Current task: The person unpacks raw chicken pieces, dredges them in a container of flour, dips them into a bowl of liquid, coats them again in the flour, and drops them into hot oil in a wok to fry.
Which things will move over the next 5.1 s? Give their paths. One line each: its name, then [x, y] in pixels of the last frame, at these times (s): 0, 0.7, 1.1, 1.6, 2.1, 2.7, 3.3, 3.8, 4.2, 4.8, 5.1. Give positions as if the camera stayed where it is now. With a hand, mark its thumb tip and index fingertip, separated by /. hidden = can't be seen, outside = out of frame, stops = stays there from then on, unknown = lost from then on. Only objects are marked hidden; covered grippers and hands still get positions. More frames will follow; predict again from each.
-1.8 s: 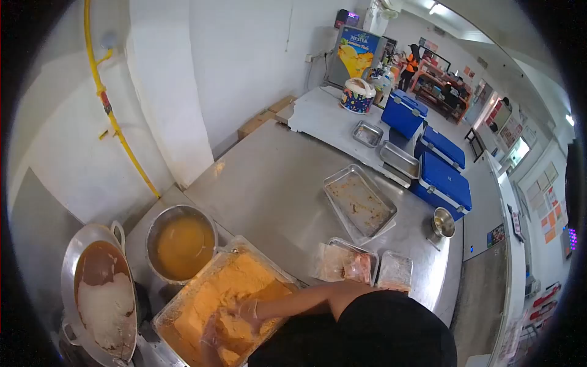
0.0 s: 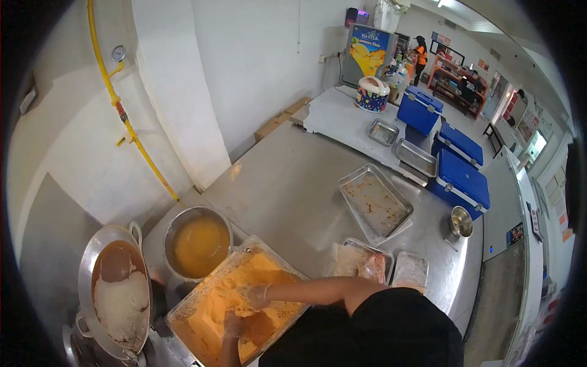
left hand: [243, 320]/[239, 315] [217, 292]/[215, 295] [244, 334]/[239, 317] [238, 316]/[233, 311] [221, 306]/[218, 301] [235, 324]/[235, 310] [236, 313]/[222, 307] [221, 298]/[218, 295] [243, 319]/[235, 308] [241, 315]/[232, 305] [232, 308]/[225, 306]
right hand: [263, 312]/[239, 292] [232, 277]/[242, 273] [258, 315]/[238, 306] [261, 309]/[236, 301] [240, 286]/[243, 267] [256, 309]/[243, 300] [246, 310]/[232, 294] [231, 293]/[232, 285] [262, 311]/[241, 305] [252, 303]/[238, 293] [251, 286]/[242, 279]

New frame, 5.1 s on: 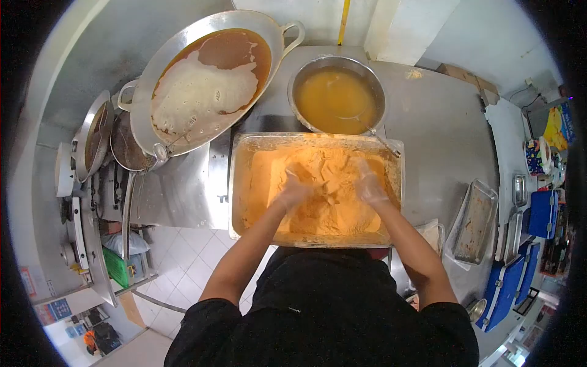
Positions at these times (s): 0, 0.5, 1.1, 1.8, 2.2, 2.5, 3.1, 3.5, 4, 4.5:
flour-coated chicken piece: hidden hidden hidden hidden [333, 196] [331, 202] [326, 212] [334, 212] [344, 193] [343, 100]
left hand: [312, 180]/[303, 170] [307, 206]/[315, 193] [322, 190]/[307, 177] [305, 194]/[299, 180] [309, 195]/[305, 187] [299, 215]/[301, 204] [302, 209]/[303, 197] [323, 197]/[323, 192] [299, 180]/[291, 174] [323, 184]/[312, 170]
right hand: [350, 179]/[348, 165] [338, 216]/[331, 192] [337, 203]/[330, 177] [360, 201]/[364, 183] [331, 196]/[330, 188] [328, 204]/[330, 197] [321, 217]/[323, 210] [327, 202]/[330, 192] [346, 187]/[341, 181] [348, 96]/[344, 91]

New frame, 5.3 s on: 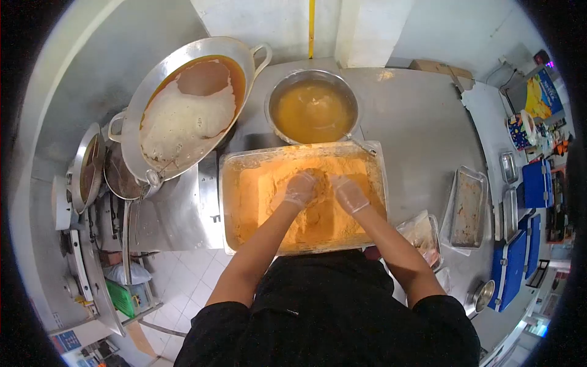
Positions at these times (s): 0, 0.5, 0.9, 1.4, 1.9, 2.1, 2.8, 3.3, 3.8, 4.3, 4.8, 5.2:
flour-coated chicken piece: hidden [322, 191] [315, 126] [321, 109] hidden hidden hidden hidden hidden hidden hidden hidden
flour-coated chicken piece: hidden hidden hidden hidden hidden hidden [310, 195] [322, 173] [321, 111] hidden hidden hidden
flour-coated chicken piece: hidden hidden hidden hidden hidden hidden hidden hidden hidden [303, 185] [306, 208] [306, 217]
left hand: [315, 188]/[314, 180] [307, 188]/[304, 182] [306, 186]/[297, 173] [300, 190]/[290, 178] [310, 194]/[301, 181] [311, 199]/[299, 187] [307, 197]/[306, 181] [310, 203]/[307, 187] [307, 205]/[305, 193] [299, 197]/[291, 186] [308, 213]/[298, 209] [300, 214]/[293, 198]
right hand: [334, 188]/[336, 185] [322, 191]/[320, 181] [321, 127]/[319, 120] [329, 174]/[329, 173] [328, 199]/[331, 181] [324, 197]/[328, 179] [312, 199]/[307, 186] [323, 171]/[326, 169] [320, 159]/[321, 157] [307, 190]/[306, 187] [314, 218]/[312, 207] [308, 215]/[301, 202]

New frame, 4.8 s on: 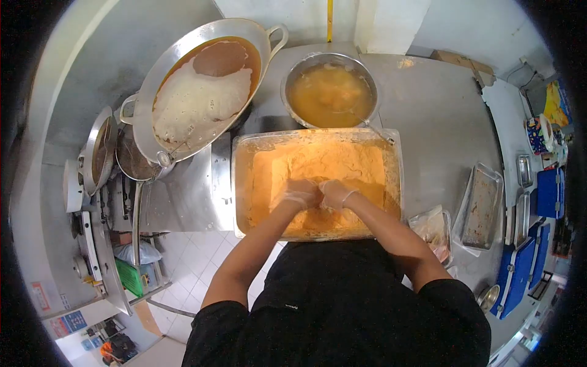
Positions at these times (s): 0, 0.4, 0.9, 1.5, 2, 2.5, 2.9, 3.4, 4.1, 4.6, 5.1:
metal mesh strainer with handle: [362, 120] [362, 120] [362, 120] [362, 120] [362, 120] [362, 120] [362, 120] [362, 120] [362, 120] [350, 106] [345, 95]
flour-coated chicken piece: [319, 194] [319, 203] [334, 127] [347, 99] [347, 99] [347, 99] [347, 99] [347, 99] [347, 99] hidden hidden
bunch of battered chicken pieces: hidden hidden hidden hidden hidden hidden hidden hidden hidden [339, 93] [328, 79]
left hand: [320, 199]/[311, 194] [312, 199]/[306, 183] [326, 197]/[328, 171] [320, 177]/[313, 169] [334, 193]/[325, 179] [318, 207]/[315, 199] [296, 191]/[292, 186] [290, 196]/[284, 188] [322, 189]/[328, 177] [313, 202]/[313, 201] [315, 220]/[311, 213]
right hand: [326, 204]/[325, 193] [320, 201]/[315, 188] [338, 129]/[335, 122] [342, 162]/[347, 149] [342, 195]/[340, 172] [338, 180]/[345, 172] [330, 182]/[334, 167] [300, 189]/[302, 167] [334, 148]/[336, 147] [359, 117]/[360, 118] [359, 106]/[359, 106]

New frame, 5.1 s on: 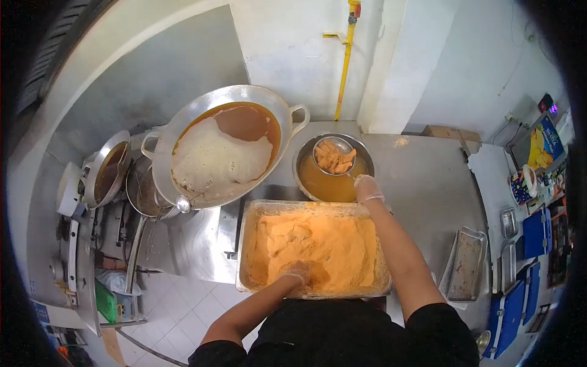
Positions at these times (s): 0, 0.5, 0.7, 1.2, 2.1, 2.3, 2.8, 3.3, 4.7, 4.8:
metal mesh strainer with handle: [348, 173] [353, 182] [355, 188] [365, 198] [362, 227] [368, 217] [340, 190] [355, 190] stops
bunch of battered chicken pieces: [334, 158] [340, 163] [343, 168] [347, 175] [344, 246] [344, 246] [344, 246] hidden hidden hidden
left hand: [311, 281]/[308, 275] [333, 280]/[330, 266] [341, 275]/[338, 271] [349, 267]/[355, 252] [323, 257]/[323, 255] [325, 244]/[323, 246] [322, 225]/[314, 223] [324, 248]/[326, 245] [316, 251]/[318, 250] [314, 241]/[317, 242]
right hand: [358, 184]/[358, 184] [362, 194]/[363, 195] [364, 201]/[366, 201] [373, 212]/[374, 212] [378, 245]/[378, 240] [375, 232]/[372, 230] [357, 221]/[360, 224] [344, 250]/[355, 245] [335, 250]/[340, 237] [326, 250]/[332, 239]

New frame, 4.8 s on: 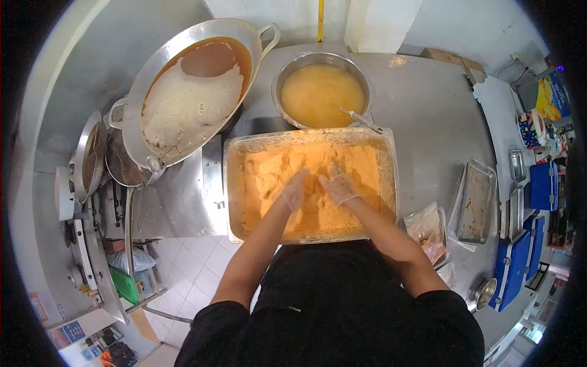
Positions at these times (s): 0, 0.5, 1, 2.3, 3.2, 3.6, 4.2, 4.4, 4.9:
left hand: [307, 175]/[311, 176] [317, 188]/[319, 194] [311, 184]/[309, 169] [307, 164]/[312, 169] [315, 200]/[312, 179] [318, 186]/[318, 182] [316, 212]/[314, 187] [321, 204]/[311, 180] [316, 185]/[317, 181]
right hand: [322, 184]/[329, 171] [320, 201]/[327, 180] [323, 181]/[319, 171] [322, 167]/[329, 156] [331, 197]/[327, 180] [333, 186]/[333, 162] [329, 211]/[328, 180] [330, 200]/[327, 177] [331, 190]/[324, 166]

